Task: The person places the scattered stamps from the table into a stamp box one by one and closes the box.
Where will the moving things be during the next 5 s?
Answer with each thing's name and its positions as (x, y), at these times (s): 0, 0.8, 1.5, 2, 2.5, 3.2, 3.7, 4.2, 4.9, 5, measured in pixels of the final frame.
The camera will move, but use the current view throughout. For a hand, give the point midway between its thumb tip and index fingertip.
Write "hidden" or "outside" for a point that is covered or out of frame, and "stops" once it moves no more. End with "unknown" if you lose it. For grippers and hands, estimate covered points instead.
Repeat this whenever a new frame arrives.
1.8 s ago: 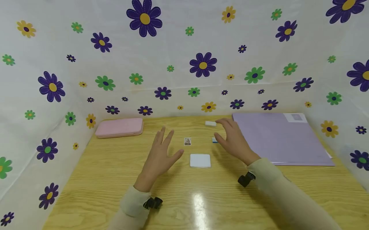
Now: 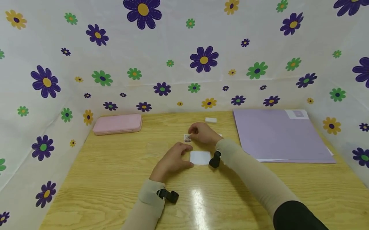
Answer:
brown picture stamp: (187, 138) (189, 138) (193, 137) (195, 143) (197, 151) (194, 156) stops
right hand: (190, 134) (192, 135) (197, 134) (199, 139) (200, 146) (196, 152) stops

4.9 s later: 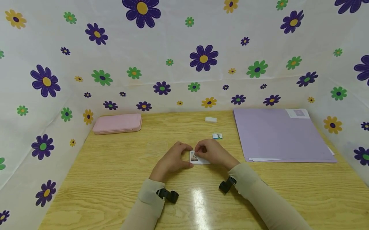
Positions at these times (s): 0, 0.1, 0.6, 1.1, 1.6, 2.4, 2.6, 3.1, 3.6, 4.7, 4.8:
right hand: (196, 152) (197, 152) (201, 146) (210, 138) (216, 131) (219, 132) (219, 133) (219, 133) (221, 133) (217, 136) (216, 136)

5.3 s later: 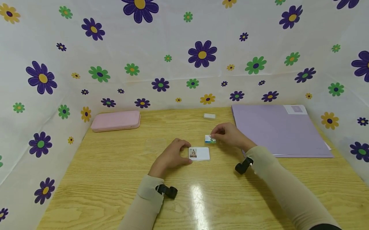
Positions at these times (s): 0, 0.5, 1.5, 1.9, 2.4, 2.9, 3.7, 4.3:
white, blue and green stamp: (210, 139) (204, 147) (203, 152) stops
right hand: (211, 136) (205, 143) (204, 148) (204, 148) (204, 147) (204, 144) (193, 137) (174, 138)

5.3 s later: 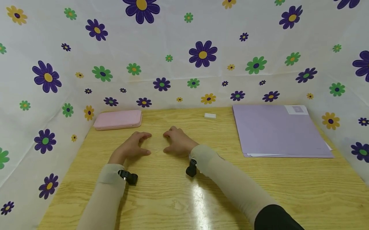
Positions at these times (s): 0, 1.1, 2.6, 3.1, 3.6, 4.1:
clear plastic box lid: (157, 144) (166, 144) (199, 151) stops
left hand: (153, 143) (161, 143) (192, 150) (195, 150) stops
right hand: (165, 142) (175, 143) (206, 150) stops

